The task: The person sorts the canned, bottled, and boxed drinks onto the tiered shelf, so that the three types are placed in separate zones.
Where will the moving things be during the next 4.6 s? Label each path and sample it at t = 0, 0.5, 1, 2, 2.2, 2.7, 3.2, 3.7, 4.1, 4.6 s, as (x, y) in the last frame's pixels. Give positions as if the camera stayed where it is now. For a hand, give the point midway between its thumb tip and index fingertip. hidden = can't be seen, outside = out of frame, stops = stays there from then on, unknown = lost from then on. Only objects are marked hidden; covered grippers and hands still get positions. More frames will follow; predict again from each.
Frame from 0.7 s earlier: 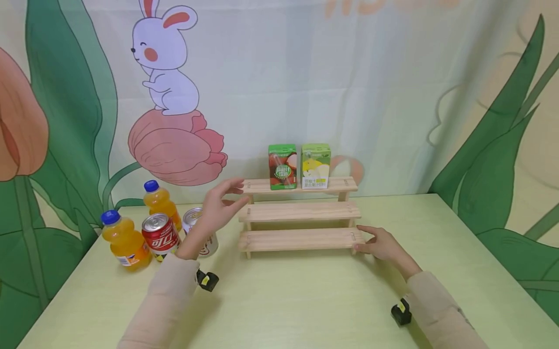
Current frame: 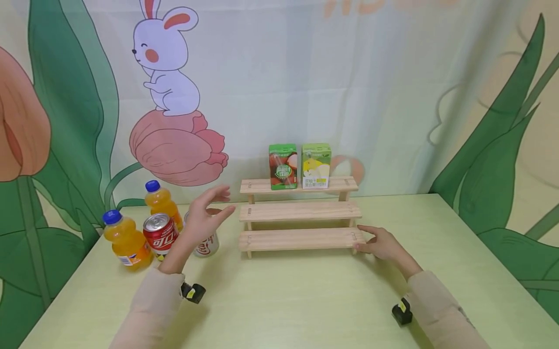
silver Coca-Cola can: (204, 237) (204, 237) (204, 237) (204, 237) (204, 237) (204, 237) (204, 232) (202, 232) (202, 226) (204, 221)
left hand: (236, 195) (224, 200) (209, 204) (202, 216) (202, 216) (205, 217) (208, 216) (209, 215) (209, 209) (212, 204)

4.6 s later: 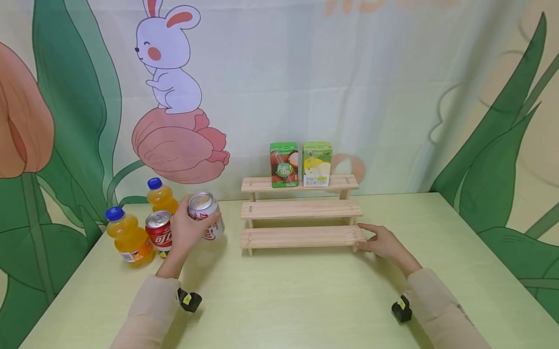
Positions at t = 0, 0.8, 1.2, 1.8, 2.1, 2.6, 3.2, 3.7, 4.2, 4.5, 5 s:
silver Coca-Cola can: (206, 217) (211, 210) (214, 207) (222, 204) (224, 203) (230, 201) (239, 201) (247, 200) (256, 201) (259, 200) (265, 199)
left hand: (213, 202) (217, 195) (219, 193) (229, 191) (232, 190) (237, 187) (246, 188) (253, 187) (262, 187) (265, 187) (271, 186)

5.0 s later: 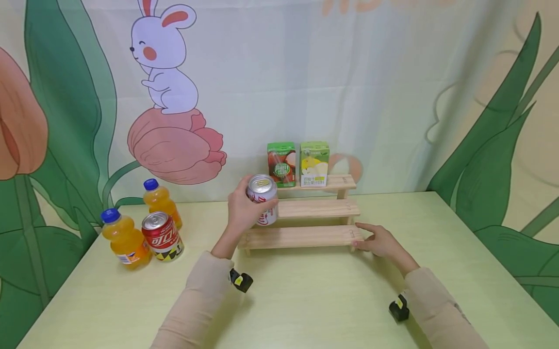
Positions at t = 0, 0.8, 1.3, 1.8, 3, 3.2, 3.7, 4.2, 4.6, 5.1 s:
silver Coca-Cola can: (263, 200) (274, 198) (278, 196) (283, 195) (300, 192) (301, 191) (307, 191) stops
left hand: (268, 187) (278, 185) (283, 183) (288, 182) (303, 179) (305, 178) (310, 177) (311, 179) (303, 183) (292, 191)

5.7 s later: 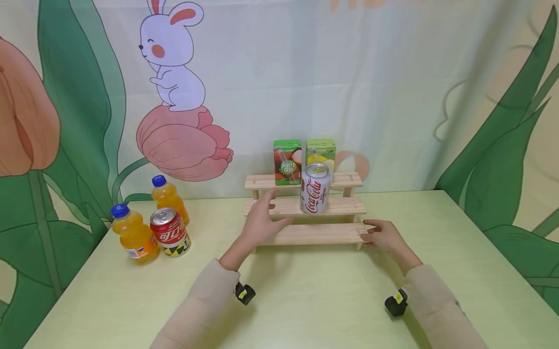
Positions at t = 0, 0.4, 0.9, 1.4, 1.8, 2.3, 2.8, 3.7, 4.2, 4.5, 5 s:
left hand: (285, 201) (275, 207) (256, 214) (236, 217) (218, 219) (193, 217) (174, 214) (175, 216) stops

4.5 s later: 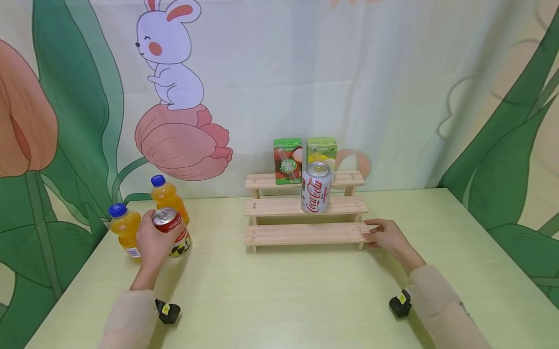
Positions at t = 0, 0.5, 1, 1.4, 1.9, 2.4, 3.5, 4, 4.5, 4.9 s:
red Coca-Cola can: (172, 233) (174, 233) (178, 229) (182, 226) (187, 222) (196, 217) (215, 211) (226, 206) (239, 201) (248, 198)
left hand: (176, 214) (179, 215) (183, 211) (187, 209) (193, 206) (201, 201) (219, 195) (229, 191) (242, 187) (253, 184)

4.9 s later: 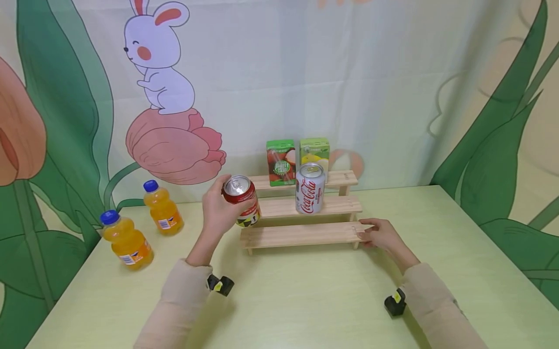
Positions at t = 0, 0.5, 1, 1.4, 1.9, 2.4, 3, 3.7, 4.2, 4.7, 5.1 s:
red Coca-Cola can: (242, 201) (252, 197) (257, 194) (259, 192) (260, 191) (259, 191) (260, 191) (269, 191) (276, 190) stops
left hand: (246, 187) (257, 183) (260, 178) (262, 175) (258, 179) (252, 187) (254, 187) (264, 186) (269, 187) (263, 191) (253, 197)

